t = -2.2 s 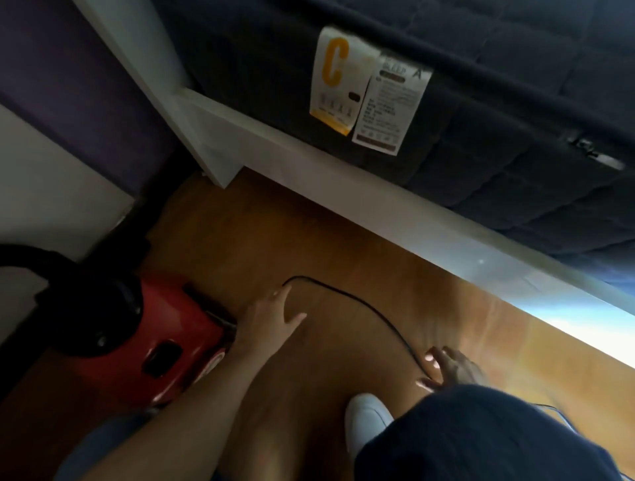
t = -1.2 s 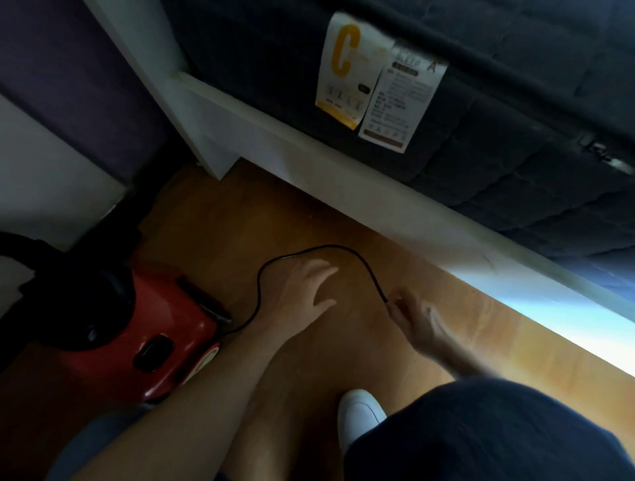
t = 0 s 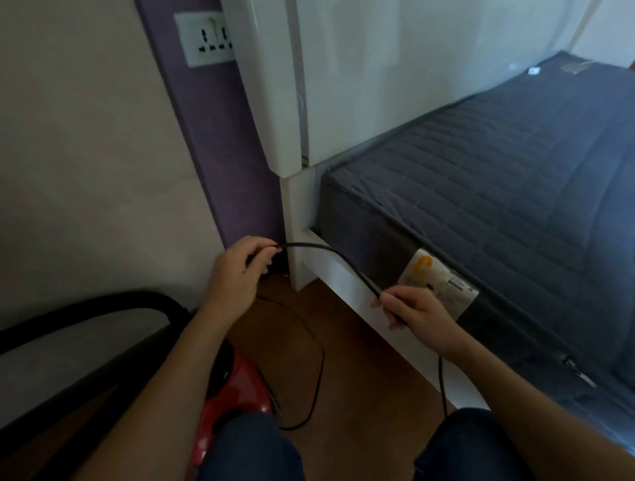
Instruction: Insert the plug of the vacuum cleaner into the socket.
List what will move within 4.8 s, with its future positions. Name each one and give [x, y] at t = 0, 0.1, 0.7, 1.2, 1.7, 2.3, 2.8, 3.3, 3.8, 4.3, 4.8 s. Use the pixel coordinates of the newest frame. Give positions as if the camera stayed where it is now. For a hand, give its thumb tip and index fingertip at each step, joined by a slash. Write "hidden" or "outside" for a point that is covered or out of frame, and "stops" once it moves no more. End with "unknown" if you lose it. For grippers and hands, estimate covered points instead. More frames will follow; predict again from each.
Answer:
black power cord with plug: [332, 250] [326, 248] [312, 284] [285, 276] [269, 298] [243, 246] [267, 287] [249, 240] [249, 275] [248, 202] [299, 160]
left hand: [271, 249]/[283, 249] [277, 263]/[287, 251] [283, 281]/[292, 276] [251, 281]/[261, 271] [230, 288]/[234, 269] [193, 273]/[194, 254] [279, 294]/[273, 298] [203, 258]/[213, 279] [247, 282]/[259, 267] [224, 251]/[240, 256] [269, 265]/[271, 238]
right hand: [382, 296]/[371, 306] [371, 294]/[360, 304] [334, 294]/[327, 302] [313, 296]/[305, 307] [296, 297]/[283, 306] [305, 304]/[293, 316] [274, 290]/[265, 290] [251, 320]/[242, 310] [258, 269]/[246, 270] [284, 223]/[310, 202] [292, 175]/[274, 188]

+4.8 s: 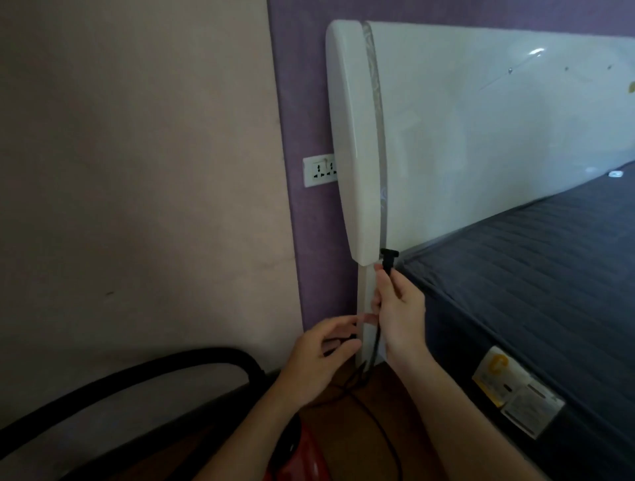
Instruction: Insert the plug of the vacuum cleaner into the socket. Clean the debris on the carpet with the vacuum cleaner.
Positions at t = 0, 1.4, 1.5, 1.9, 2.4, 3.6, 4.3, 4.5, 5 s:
black power cord with plug: [387, 263] [330, 187] [328, 186] [327, 181] [326, 178] [325, 178] [329, 198] stops
left hand: [358, 342]/[361, 319] [257, 188]/[249, 145] [257, 188]/[248, 145] [258, 187]/[249, 146] [257, 187]/[247, 147] [257, 189]/[248, 149] [271, 251]/[254, 216] [265, 274]/[249, 242] [228, 6]/outside
right hand: [381, 273]/[367, 281] [329, 186]/[329, 185] [328, 185]/[330, 182] [327, 180]/[330, 177] [326, 176]/[327, 175] [322, 181]/[325, 174] [317, 264]/[315, 237] [308, 257]/[305, 239] outside/[270, 15]

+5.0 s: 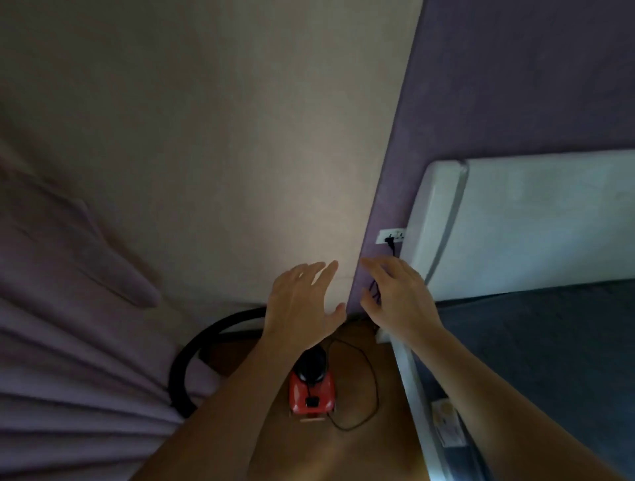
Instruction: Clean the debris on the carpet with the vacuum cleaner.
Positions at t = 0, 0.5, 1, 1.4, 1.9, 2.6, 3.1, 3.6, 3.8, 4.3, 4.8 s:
black vacuum wand with floor head and hose: [179, 382] [179, 382] [179, 382] [179, 382] [179, 382] [249, 386] [228, 398] [218, 402] [216, 415] [221, 463] outside
left hand: [342, 309]/[330, 266] [344, 362]/[308, 318] outside/[199, 448] [225, 446]/[191, 425] [247, 401]/[229, 388] [250, 411]/[239, 411] [232, 407]/[221, 403] [232, 405]/[214, 405] [232, 400]/[218, 399] [244, 439]/[228, 440] outside
right hand: [367, 291]/[368, 267] [407, 322]/[400, 280] [358, 329]/[343, 295] [335, 295]/[320, 270] [306, 325]/[298, 310] [268, 399]/[260, 381] [248, 399]/[242, 390] [215, 399]/[214, 391] [209, 403]/[214, 395] [221, 441]/[215, 436] outside

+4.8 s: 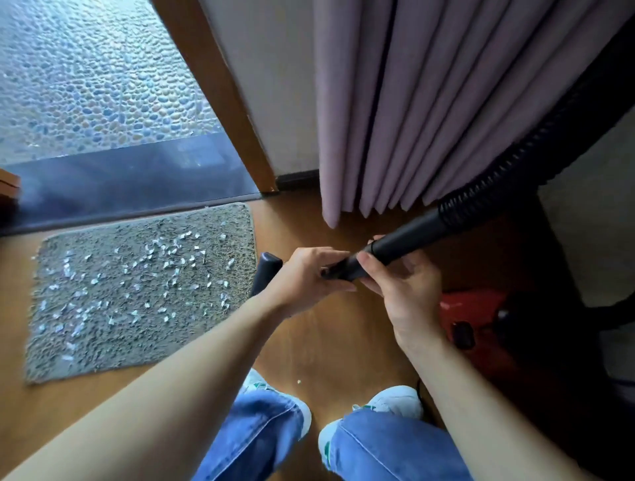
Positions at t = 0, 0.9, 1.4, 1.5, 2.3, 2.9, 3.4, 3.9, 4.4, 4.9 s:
black vacuum wand with floor head and hose: [339, 270] [214, 412] [171, 408] [166, 425] [195, 416] [222, 387] [223, 391] [233, 396] [274, 374] [305, 363]
left hand: [358, 285]/[357, 267] [229, 420]/[233, 397] [198, 427]/[199, 368] [188, 414]/[189, 404] [233, 419]/[228, 425] [244, 397]/[251, 408] [260, 401]/[253, 406] [261, 402]/[261, 414] [305, 393]/[303, 402] [334, 387]/[330, 398]
right hand: [356, 254]/[373, 240] [245, 477]/[232, 401] outside/[219, 474] outside outside outside/[243, 429] outside/[246, 458] outside/[258, 471] [394, 380]/[412, 360] [418, 377]/[450, 342]

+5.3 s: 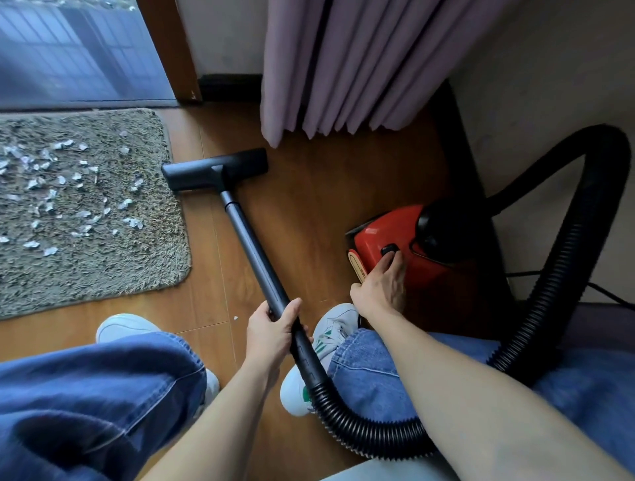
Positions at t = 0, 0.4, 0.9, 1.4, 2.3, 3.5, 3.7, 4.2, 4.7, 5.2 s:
black vacuum wand with floor head and hose: [263, 271] [262, 269] [260, 268] [241, 297] [117, 366] [78, 300] [92, 333] [86, 376] [83, 293] [108, 322]
left hand: [300, 300]/[294, 311] [300, 301]/[294, 312] [298, 303]/[292, 313] [283, 323]/[276, 338] [182, 370]/[175, 390] [139, 315]/[139, 325] [151, 351]/[156, 351] [140, 369]/[146, 385] [143, 311]/[139, 318] [164, 334]/[170, 341]
right hand: [363, 286]/[397, 255] [360, 285]/[397, 253] [350, 279]/[396, 252] [307, 312]/[334, 273] outside/[151, 470] [117, 419]/[107, 408] [137, 464]/[125, 452] outside [117, 397]/[111, 346] outside/[168, 460]

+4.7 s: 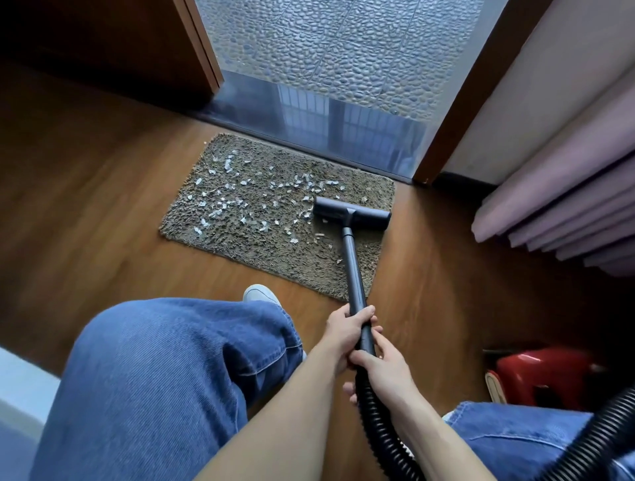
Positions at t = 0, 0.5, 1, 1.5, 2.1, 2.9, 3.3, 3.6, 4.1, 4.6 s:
black vacuum wand with floor head and hose: [355, 283] [364, 308] [377, 328] [374, 267] [374, 240] [327, 324] [312, 318] [306, 287] [305, 267] [323, 328]
left hand: [374, 313]/[370, 316] [377, 336]/[379, 344] [385, 346]/[386, 359] [380, 285]/[380, 294] [380, 260]/[380, 267] [345, 346]/[347, 355] [333, 340]/[336, 347] [328, 308]/[330, 315] [326, 286]/[327, 292] [341, 344]/[340, 351]
right hand: [351, 358]/[356, 324] [361, 433]/[368, 424] [369, 447]/[374, 442] [366, 349]/[366, 349] [366, 314]/[365, 318] [335, 449]/[337, 426] [323, 442]/[322, 422] [313, 390]/[314, 388] [313, 354]/[312, 360] [332, 450]/[335, 456]

